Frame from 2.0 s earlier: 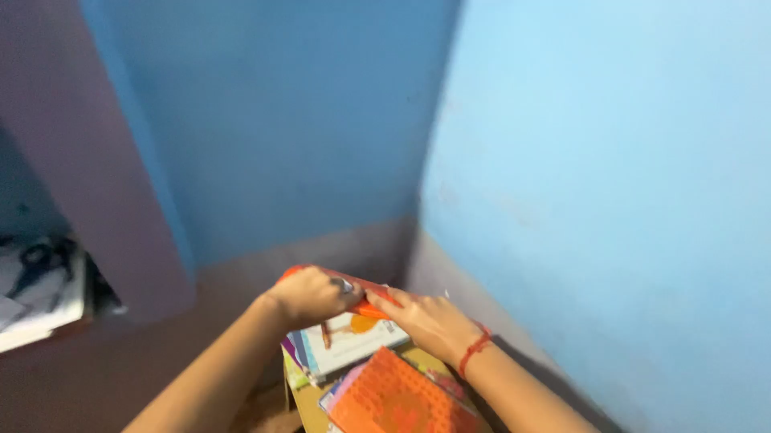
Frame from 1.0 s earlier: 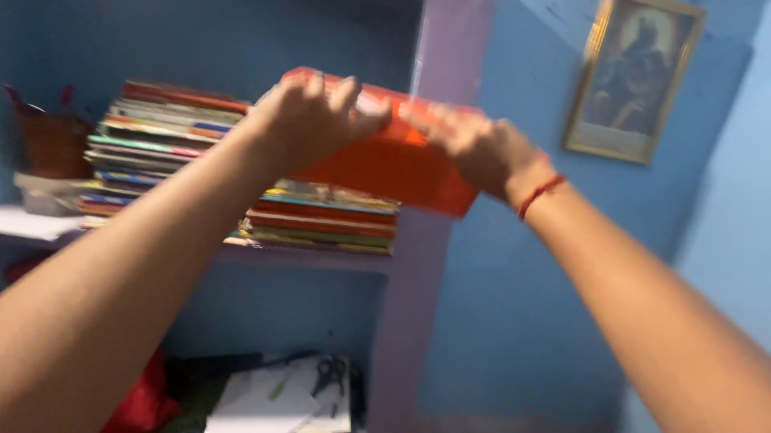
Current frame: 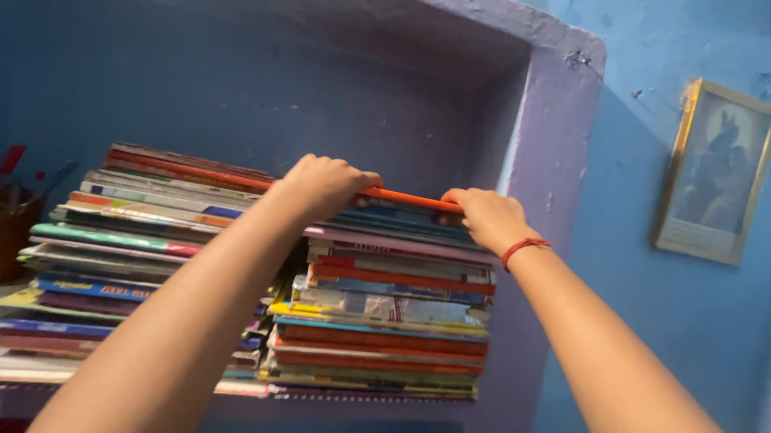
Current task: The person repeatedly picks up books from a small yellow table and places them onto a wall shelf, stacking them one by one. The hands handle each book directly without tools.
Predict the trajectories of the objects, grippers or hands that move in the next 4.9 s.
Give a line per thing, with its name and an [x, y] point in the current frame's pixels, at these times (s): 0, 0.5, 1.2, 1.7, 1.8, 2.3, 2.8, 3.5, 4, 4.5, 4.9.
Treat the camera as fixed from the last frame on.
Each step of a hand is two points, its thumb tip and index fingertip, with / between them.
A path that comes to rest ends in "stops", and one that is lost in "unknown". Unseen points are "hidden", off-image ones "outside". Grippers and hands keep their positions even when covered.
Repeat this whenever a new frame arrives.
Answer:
left hand: [370, 199]/[379, 185] [387, 172]/[351, 188] [371, 182]/[360, 190] [383, 171]/[359, 144] [406, 187]/[391, 137] [547, 401]/[607, 370] outside outside outside outside outside
right hand: [458, 215]/[442, 199] [442, 205]/[460, 210] [466, 187]/[472, 215] [434, 242]/[448, 191] [456, 247]/[467, 195] [642, 424]/[639, 359] outside outside outside outside outside

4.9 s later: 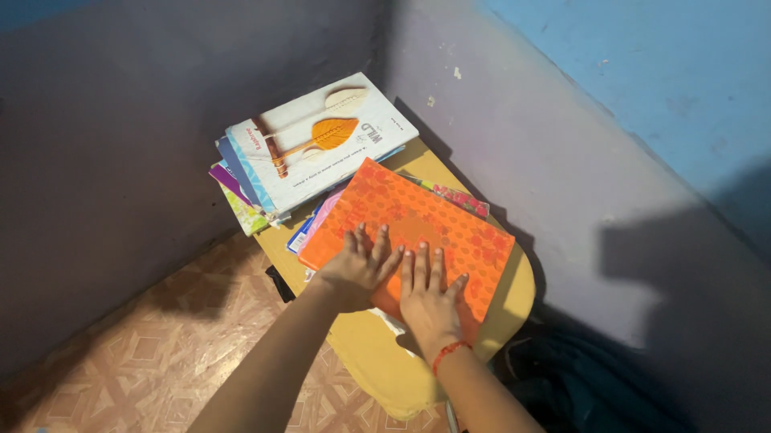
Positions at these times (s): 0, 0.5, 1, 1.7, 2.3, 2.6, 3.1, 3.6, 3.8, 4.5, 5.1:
thick orange patterned book: [407, 249] [407, 244] [418, 161] hidden hidden hidden hidden hidden hidden hidden hidden
left hand: [379, 296]/[397, 245] [375, 268]/[390, 236] [355, 173]/[371, 152] unknown
right hand: [416, 297]/[410, 249] [429, 301]/[413, 247] [451, 207]/[450, 173] unknown

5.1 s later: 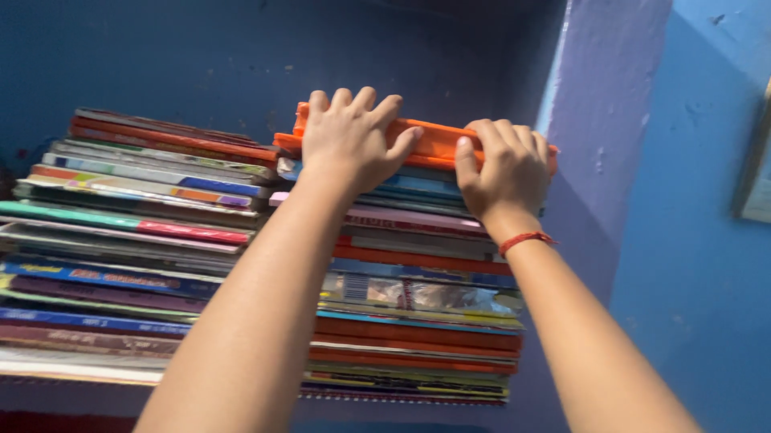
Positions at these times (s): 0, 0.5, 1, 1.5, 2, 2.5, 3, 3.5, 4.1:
thick orange patterned book: [428, 140] [424, 141] [411, 143] [422, 147] [433, 147] [433, 151] [431, 173] stops
left hand: [417, 131]/[392, 103] [414, 135]/[389, 96] [400, 136]/[376, 105] [413, 139]/[388, 104] [421, 140]/[392, 115] [415, 140]/[378, 131] [409, 171]/[406, 92] [440, 426]/[502, 358] outside
right hand: [468, 139]/[471, 137] [464, 143]/[467, 140] [452, 144]/[460, 143] [470, 152]/[473, 144] [476, 152]/[476, 145] [479, 151]/[477, 145] [477, 212]/[488, 150] outside/[587, 390] outside

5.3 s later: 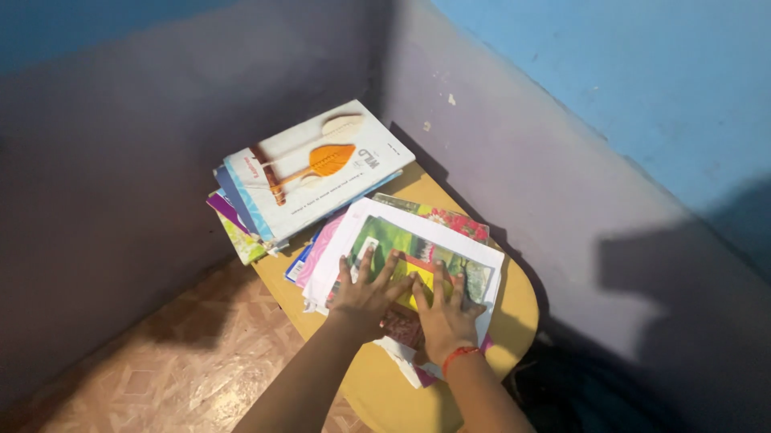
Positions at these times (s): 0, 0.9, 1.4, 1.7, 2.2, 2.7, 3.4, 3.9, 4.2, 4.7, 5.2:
green floral notebook with yellow label: [412, 279] [408, 270] [284, 232] hidden hidden hidden hidden hidden hidden hidden hidden
left hand: [380, 336]/[412, 276] [378, 288]/[405, 261] [246, 240]/[291, 210] outside unknown
right hand: [438, 339]/[418, 278] [441, 321]/[423, 270] [373, 230]/[334, 210] outside unknown

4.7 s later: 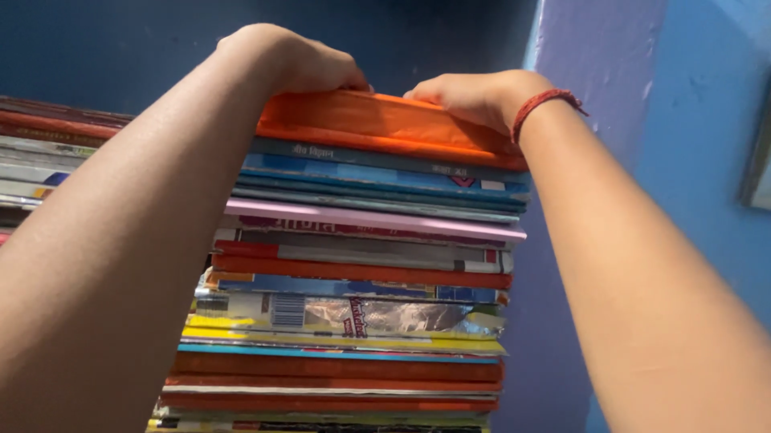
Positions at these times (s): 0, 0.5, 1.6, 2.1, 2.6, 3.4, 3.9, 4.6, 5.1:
right hand: [412, 90]/[410, 132] [433, 44]/[446, 79] [418, 362]/[453, 290] outside outside unknown

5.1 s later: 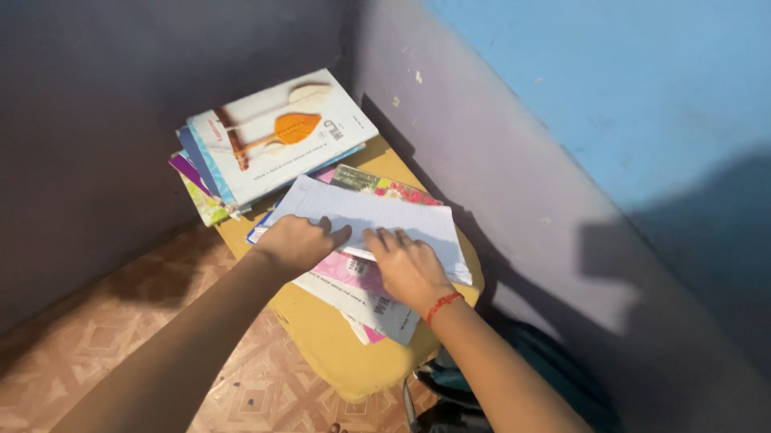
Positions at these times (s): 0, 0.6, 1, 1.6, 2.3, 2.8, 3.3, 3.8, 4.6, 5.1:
white coverless lined notebook: [365, 229] [332, 175] [106, 50] hidden hidden hidden hidden hidden hidden hidden
left hand: [319, 244]/[344, 230] [243, 190]/[287, 160] outside unknown
right hand: [390, 261]/[375, 237] [386, 210]/[344, 167] [113, 52]/outside unknown

